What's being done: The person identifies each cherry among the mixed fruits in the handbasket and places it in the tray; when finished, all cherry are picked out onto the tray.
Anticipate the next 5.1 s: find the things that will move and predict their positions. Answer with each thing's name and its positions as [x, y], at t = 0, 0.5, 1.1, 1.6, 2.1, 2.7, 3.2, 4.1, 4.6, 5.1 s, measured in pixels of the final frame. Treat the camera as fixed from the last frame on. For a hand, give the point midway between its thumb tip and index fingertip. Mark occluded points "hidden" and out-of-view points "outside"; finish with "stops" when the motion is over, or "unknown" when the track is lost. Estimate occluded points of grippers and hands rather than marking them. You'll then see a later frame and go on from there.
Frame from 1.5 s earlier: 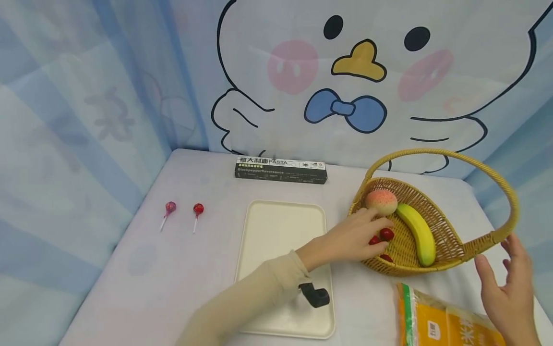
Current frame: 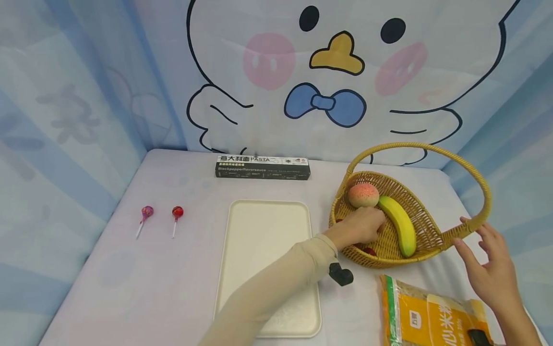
red cherry: hidden hidden hidden [343, 225] [300, 220] [254, 217] [248, 222] stops
left hand: [378, 234] [392, 228] [378, 224] [348, 228] [309, 220] [265, 217] [257, 220] [266, 217] [280, 215] [300, 216]

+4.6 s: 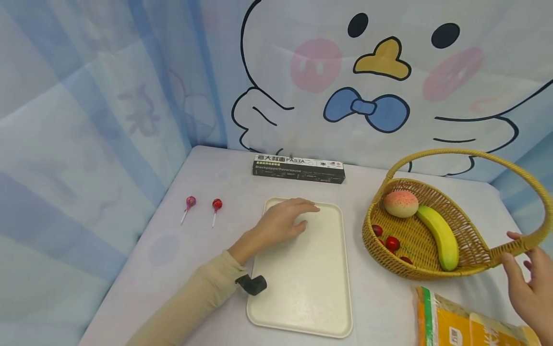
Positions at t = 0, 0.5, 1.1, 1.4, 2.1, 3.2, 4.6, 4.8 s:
red cherry: [392, 243] [392, 243] [392, 243] [392, 243] hidden hidden [417, 233] [413, 230]
left hand: [314, 215] [335, 217] [365, 220] [385, 224] [416, 230] [400, 245] [427, 237] [426, 234]

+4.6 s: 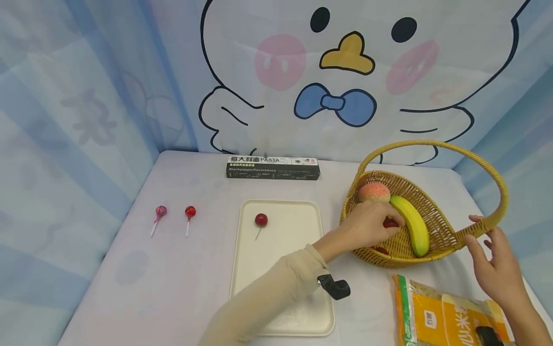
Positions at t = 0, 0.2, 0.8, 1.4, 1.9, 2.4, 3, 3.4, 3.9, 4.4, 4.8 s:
red cherry: [391, 223] [386, 221] [367, 217] [323, 209] [294, 207] [288, 212] [287, 219] hidden hidden hidden [285, 226]
left hand: [399, 226] [398, 224] [378, 220] [334, 212] [305, 207] [297, 211] [295, 219] [299, 217] [312, 216] [333, 217] [351, 218]

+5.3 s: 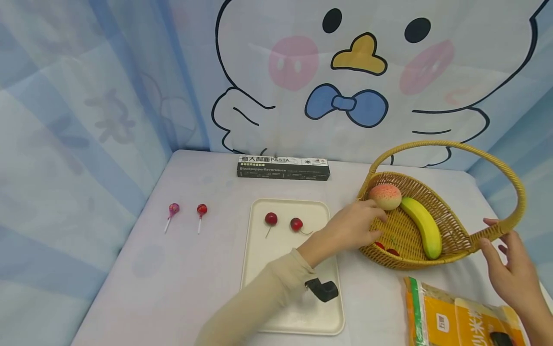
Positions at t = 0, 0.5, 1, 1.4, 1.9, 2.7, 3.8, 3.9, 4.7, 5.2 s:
dark red cherry: [392, 253] [392, 253] hidden hidden hidden hidden [400, 232] [398, 231] [377, 226] [353, 218]
left hand: [384, 227] [397, 235] [408, 242] [415, 245] [420, 254] [422, 262] [412, 240] [410, 239] [388, 231] [363, 222]

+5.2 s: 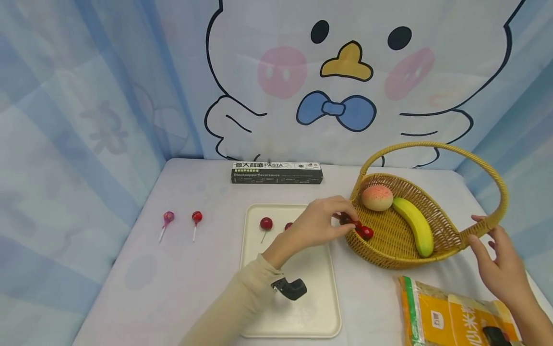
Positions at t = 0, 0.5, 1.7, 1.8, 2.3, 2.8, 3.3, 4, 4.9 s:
dark red cherry: [346, 219] [327, 219] [315, 228] stops
left hand: [356, 223] [337, 222] [322, 228] [322, 229] [326, 227] [344, 224] [364, 226] [381, 231] [394, 241]

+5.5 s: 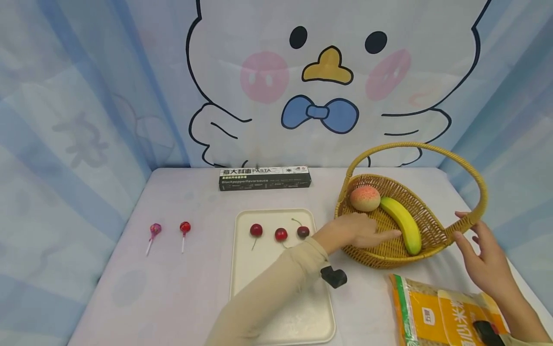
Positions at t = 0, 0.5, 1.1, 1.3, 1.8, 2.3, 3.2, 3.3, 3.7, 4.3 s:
red cherry: hidden [367, 227] [356, 229] [351, 230] [339, 232] [325, 237] [268, 245] [264, 248] [256, 256] [255, 261]
left hand: [384, 238] [374, 235] [363, 237] [358, 238] [347, 239] [333, 243] [278, 250] [274, 251] [267, 261] [264, 268]

